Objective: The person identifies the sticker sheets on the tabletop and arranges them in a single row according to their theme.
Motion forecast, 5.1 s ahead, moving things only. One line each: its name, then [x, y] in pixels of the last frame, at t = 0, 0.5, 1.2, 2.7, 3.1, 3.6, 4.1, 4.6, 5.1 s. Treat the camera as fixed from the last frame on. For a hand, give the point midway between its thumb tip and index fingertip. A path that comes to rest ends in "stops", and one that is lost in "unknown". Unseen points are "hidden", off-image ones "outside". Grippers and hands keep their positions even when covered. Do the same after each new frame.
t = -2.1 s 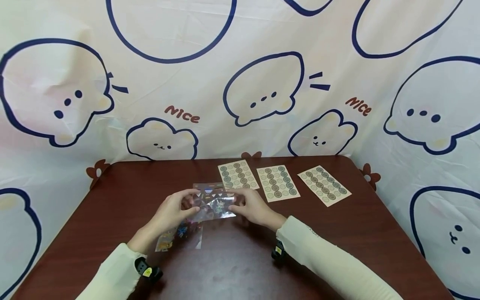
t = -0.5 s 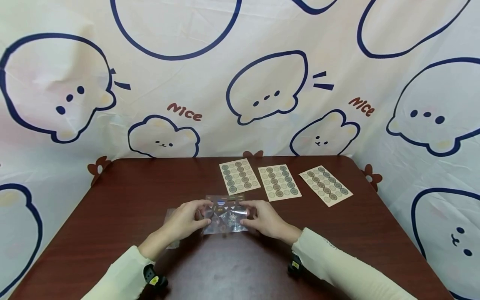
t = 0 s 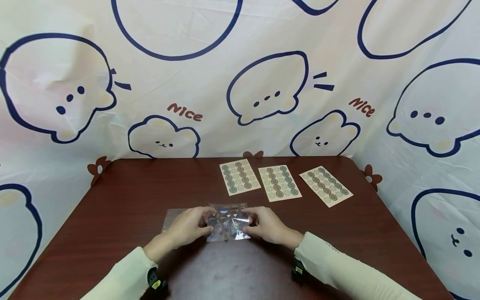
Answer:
right hand: [237, 221] [236, 226] [234, 228] [234, 229] [234, 229] [234, 229] [234, 229] [236, 220] [239, 209]

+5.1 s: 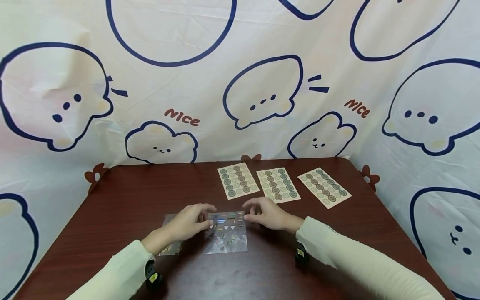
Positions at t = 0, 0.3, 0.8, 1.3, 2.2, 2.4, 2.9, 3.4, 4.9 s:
beige sheet of round stickers: [238, 180] [238, 180] [238, 180] [238, 180] [238, 181] [238, 181] [237, 181] [233, 184] [228, 187]
left hand: [210, 216] [211, 212] [211, 205] [210, 196] [216, 189] [218, 187] [225, 183] [220, 187] [215, 190]
right hand: [238, 213] [240, 205] [245, 192] [247, 184] [245, 181] [245, 181] [245, 182] [241, 183] [235, 190]

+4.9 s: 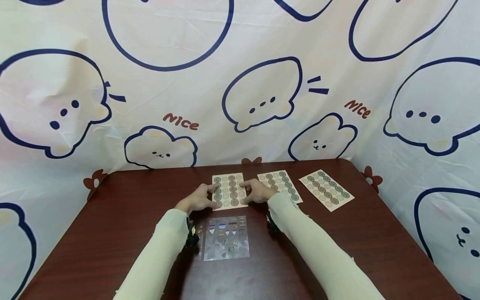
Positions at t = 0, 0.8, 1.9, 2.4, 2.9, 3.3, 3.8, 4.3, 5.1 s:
beige sheet of round stickers: [229, 191] [229, 190] [229, 190] [229, 189] [228, 190] [228, 190] [229, 189] [230, 190] [236, 198]

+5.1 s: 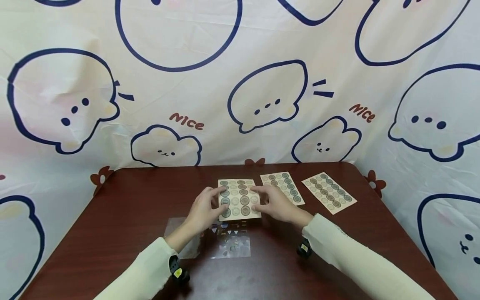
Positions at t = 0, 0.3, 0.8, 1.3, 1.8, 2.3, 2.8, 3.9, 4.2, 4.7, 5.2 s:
beige sheet of round stickers: [239, 198] [241, 201] [247, 208] [252, 212] [258, 217] [265, 223] [270, 227] [273, 234] stops
left hand: [223, 197] [226, 200] [230, 208] [235, 212] [240, 216] [247, 223] [250, 228] [254, 235] [255, 235] [254, 238] [253, 241]
right hand: [245, 197] [248, 199] [253, 206] [259, 211] [265, 215] [272, 220] [276, 226] [280, 234] stops

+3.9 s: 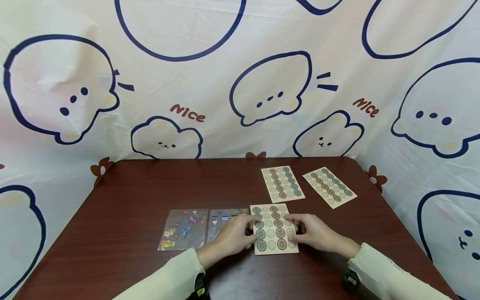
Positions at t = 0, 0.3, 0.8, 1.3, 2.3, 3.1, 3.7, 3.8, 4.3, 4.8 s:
left hand: [255, 228] [256, 229] [255, 232] [253, 235] [252, 238] [252, 238] [252, 238] [251, 239] [252, 225] [253, 210]
right hand: [281, 228] [280, 229] [280, 230] [279, 231] [279, 231] [279, 231] [279, 231] [279, 231] [280, 223] [285, 207]

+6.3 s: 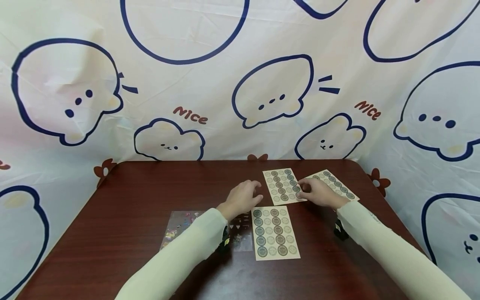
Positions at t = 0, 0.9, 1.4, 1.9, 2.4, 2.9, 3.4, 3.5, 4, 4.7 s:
beige sheet of round stickers: [284, 186] [282, 185] [277, 185] [271, 186] stops
right hand: [292, 188] [289, 187] [284, 188] [276, 189] [274, 188] stops

